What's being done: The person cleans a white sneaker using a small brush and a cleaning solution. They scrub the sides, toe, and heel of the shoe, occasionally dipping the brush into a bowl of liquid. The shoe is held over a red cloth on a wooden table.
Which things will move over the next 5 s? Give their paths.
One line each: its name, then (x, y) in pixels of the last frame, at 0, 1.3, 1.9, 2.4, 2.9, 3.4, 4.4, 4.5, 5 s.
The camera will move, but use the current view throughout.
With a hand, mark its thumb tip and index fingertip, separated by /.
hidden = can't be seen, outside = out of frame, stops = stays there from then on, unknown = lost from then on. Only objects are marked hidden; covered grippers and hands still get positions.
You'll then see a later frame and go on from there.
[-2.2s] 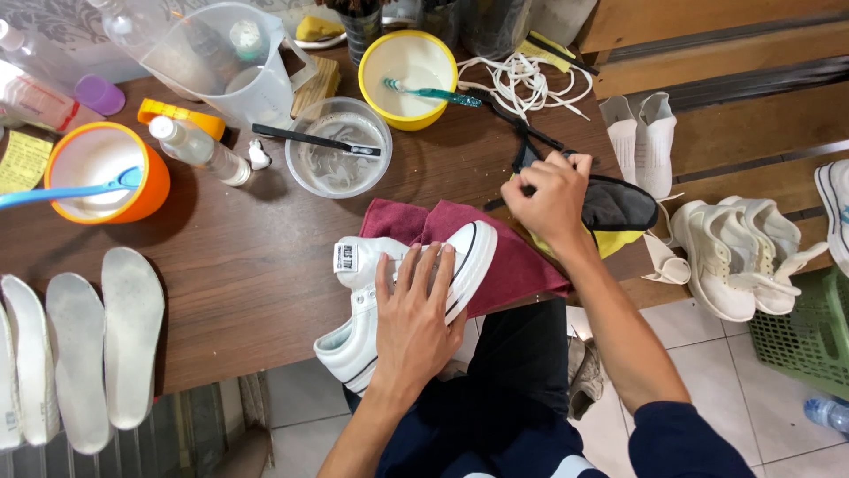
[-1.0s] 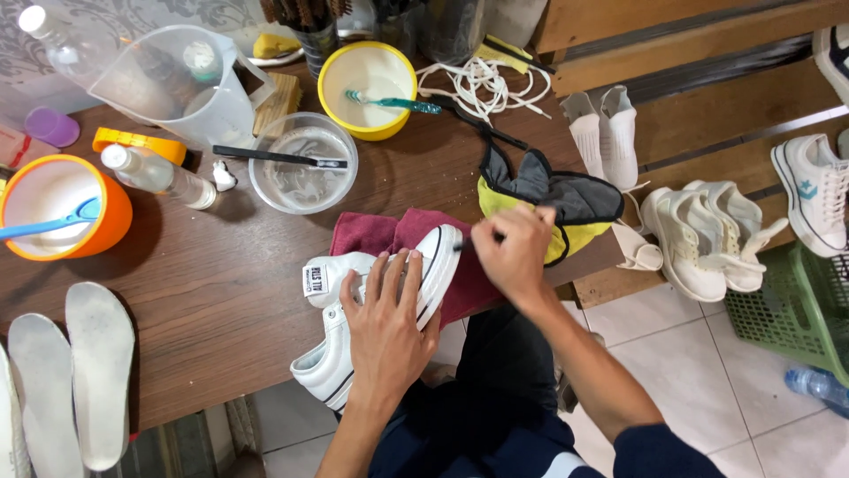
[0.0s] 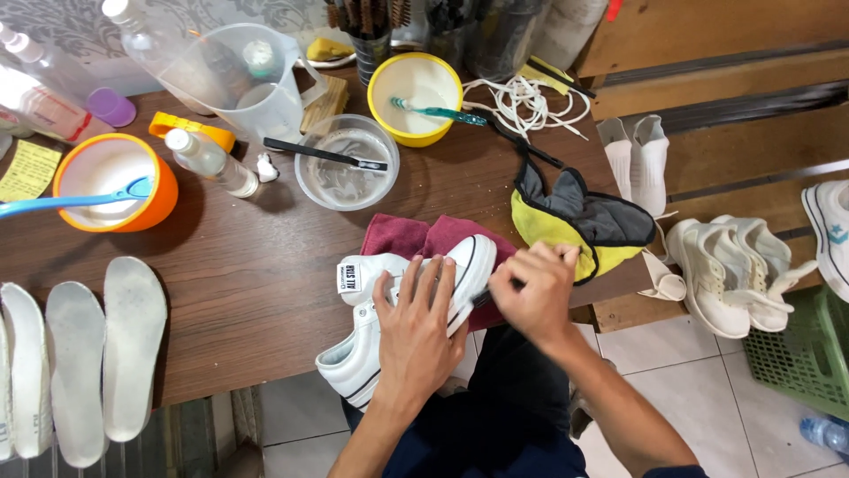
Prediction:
white sneaker with blue star logo: (401, 317) (399, 318) (399, 319) (412, 312) (420, 310) (423, 289) (430, 290) (428, 291) (430, 283)
small black scrubbing brush: (509, 285) (507, 276) (516, 275) (502, 290) (518, 251) (492, 274) (514, 231) (499, 255) (498, 254)
left hand: (458, 319)/(450, 261) (463, 315)/(449, 261) (463, 318)/(446, 262) (403, 389)/(359, 340) (430, 395)/(394, 378) (425, 365)/(407, 344) (429, 365)/(420, 345) (438, 373)/(423, 345) (465, 326)/(453, 291)
right hand: (506, 262)/(508, 291) (513, 254)/(513, 278) (516, 256)/(518, 279) (505, 266)/(513, 296) (521, 228)/(525, 260) (495, 246)/(504, 274) (501, 212)/(515, 223) (491, 235)/(503, 253) (485, 238)/(497, 253)

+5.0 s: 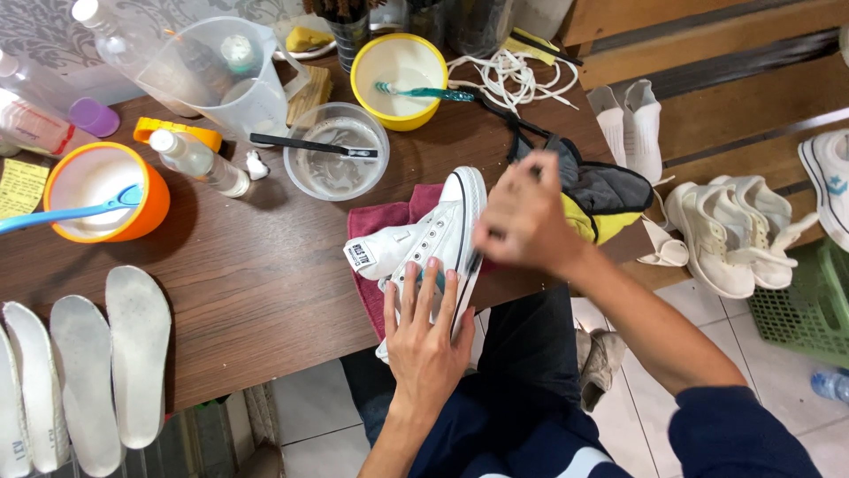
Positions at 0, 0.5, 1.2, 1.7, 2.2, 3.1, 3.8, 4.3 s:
small black scrubbing brush: (496, 230) (500, 212) (496, 225) (490, 254) (492, 249) (503, 241) (507, 212) (501, 202)
right hand: (482, 214)/(495, 229) (486, 192)/(503, 208) (484, 210)/(492, 225) (476, 237)/(486, 252) (476, 236)/(489, 249) (492, 223)/(507, 242) (494, 198)/(508, 210) (483, 186)/(492, 199)

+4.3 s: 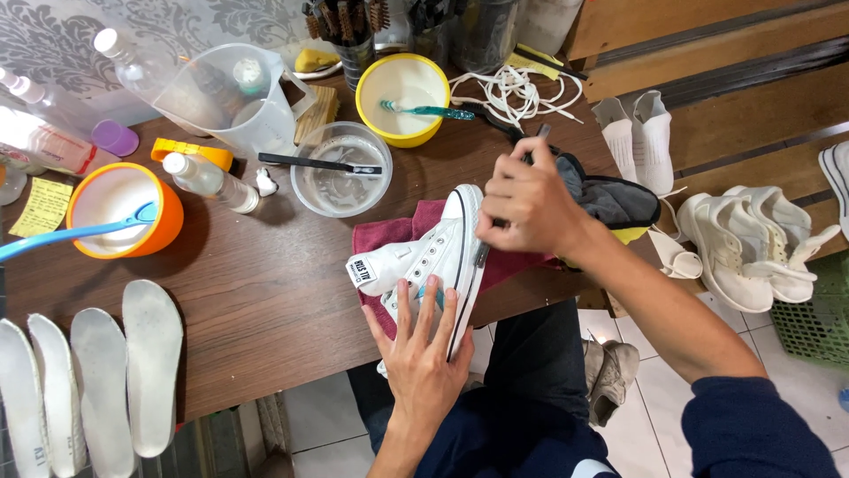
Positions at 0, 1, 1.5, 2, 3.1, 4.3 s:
small black scrubbing brush: (500, 220) (494, 225) (491, 228) (498, 219) (488, 235) (515, 213)
right hand: (482, 204)/(492, 217) (474, 209)/(489, 224) (474, 214)/(487, 224) (484, 200)/(495, 216) (476, 219)/(485, 234) (511, 187)/(517, 209)

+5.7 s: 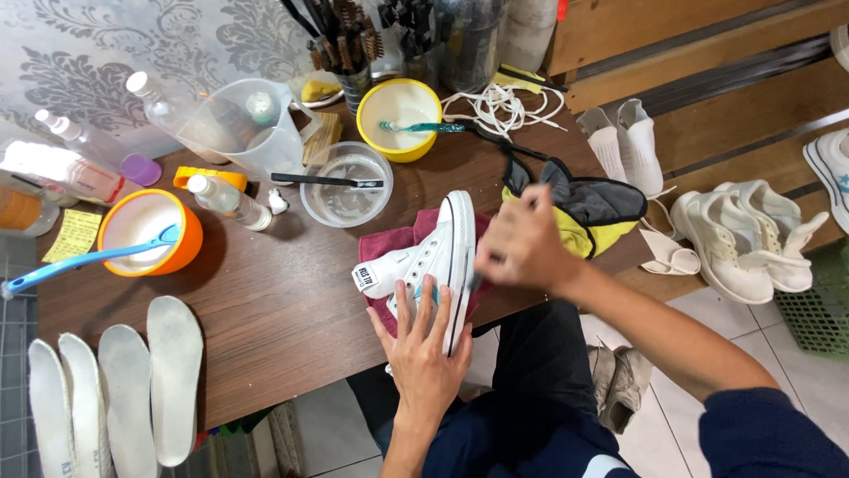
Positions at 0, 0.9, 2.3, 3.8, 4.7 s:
small black scrubbing brush: (496, 256) (367, 188) (503, 230) (493, 246) (491, 247)
left hand: (467, 324)/(451, 288) (464, 358)/(412, 321) (468, 352)/(408, 336) stops
right hand: (482, 239)/(493, 254) (388, 174)/(373, 180) (494, 209)/(517, 222) (487, 226)/(499, 242) (486, 223)/(497, 243)

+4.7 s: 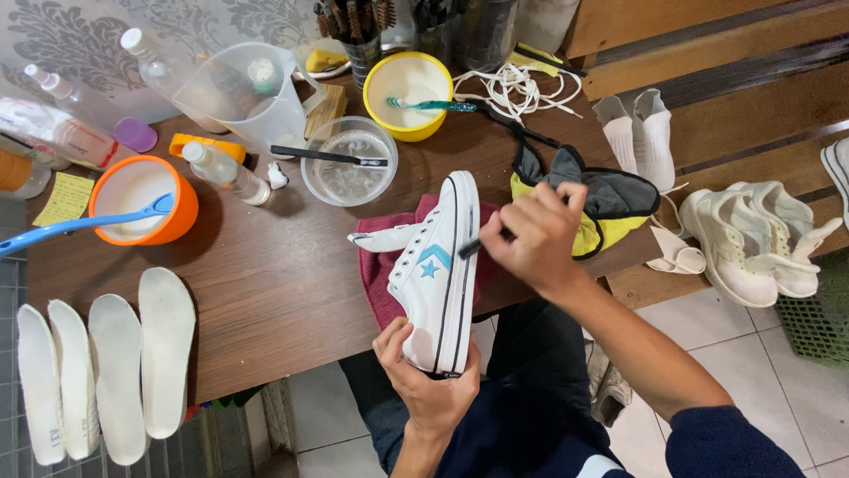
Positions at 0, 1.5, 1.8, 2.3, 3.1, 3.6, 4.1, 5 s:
small black scrubbing brush: (499, 235) (505, 221) (502, 242) (495, 261) (489, 262) (499, 224) (497, 231) (503, 222)
left hand: (469, 337)/(407, 328) (465, 345)/(410, 346) (465, 344)/(409, 345) (463, 340)/(407, 345) (460, 337)/(402, 342) (461, 338)/(405, 341) (459, 339)/(403, 337) (460, 343)/(408, 343)
right hand: (495, 209)/(505, 231) (511, 195)/(520, 219) (505, 216)/(517, 246) (483, 239)/(495, 268) (475, 241)/(491, 264) (494, 199)/(505, 228) (487, 210)/(501, 238) (493, 201)/(503, 224)

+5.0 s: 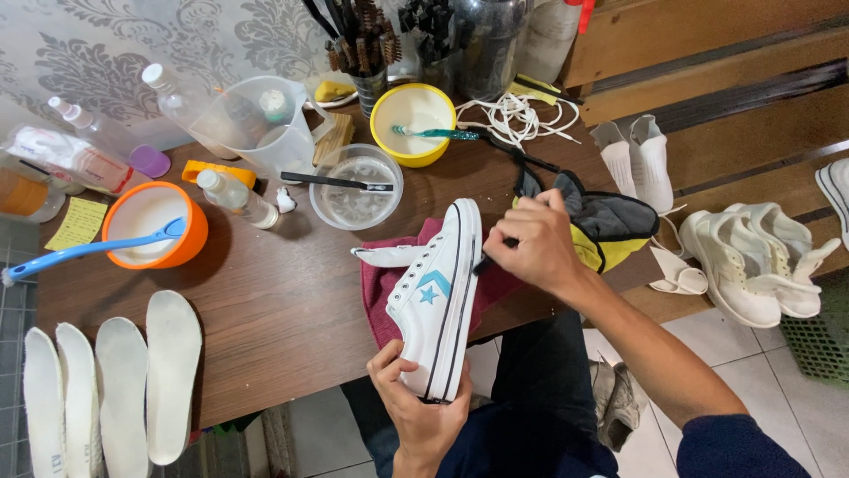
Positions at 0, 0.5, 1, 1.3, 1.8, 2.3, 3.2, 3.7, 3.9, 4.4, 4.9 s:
small black scrubbing brush: (504, 246) (512, 227) (502, 286) (497, 315) (501, 286) (496, 294) (493, 325) (503, 275) (493, 302) (492, 266) (492, 323)
left hand: (465, 367)/(413, 368) (472, 372)/(423, 371) (470, 370)/(425, 371) (471, 369)/(429, 373) (474, 366)/(429, 372) (472, 367)/(428, 371) (470, 365)/(420, 372) stops
right hand: (493, 226)/(504, 247) (513, 201)/(527, 230) (490, 264)/(503, 289) (486, 292)/(498, 318) (492, 263)/(502, 288) (477, 281)/(488, 304) (481, 302)/(498, 328) (502, 251)/(515, 282) (485, 282)/(504, 308) (491, 264)/(490, 256) (492, 327)/(480, 307)

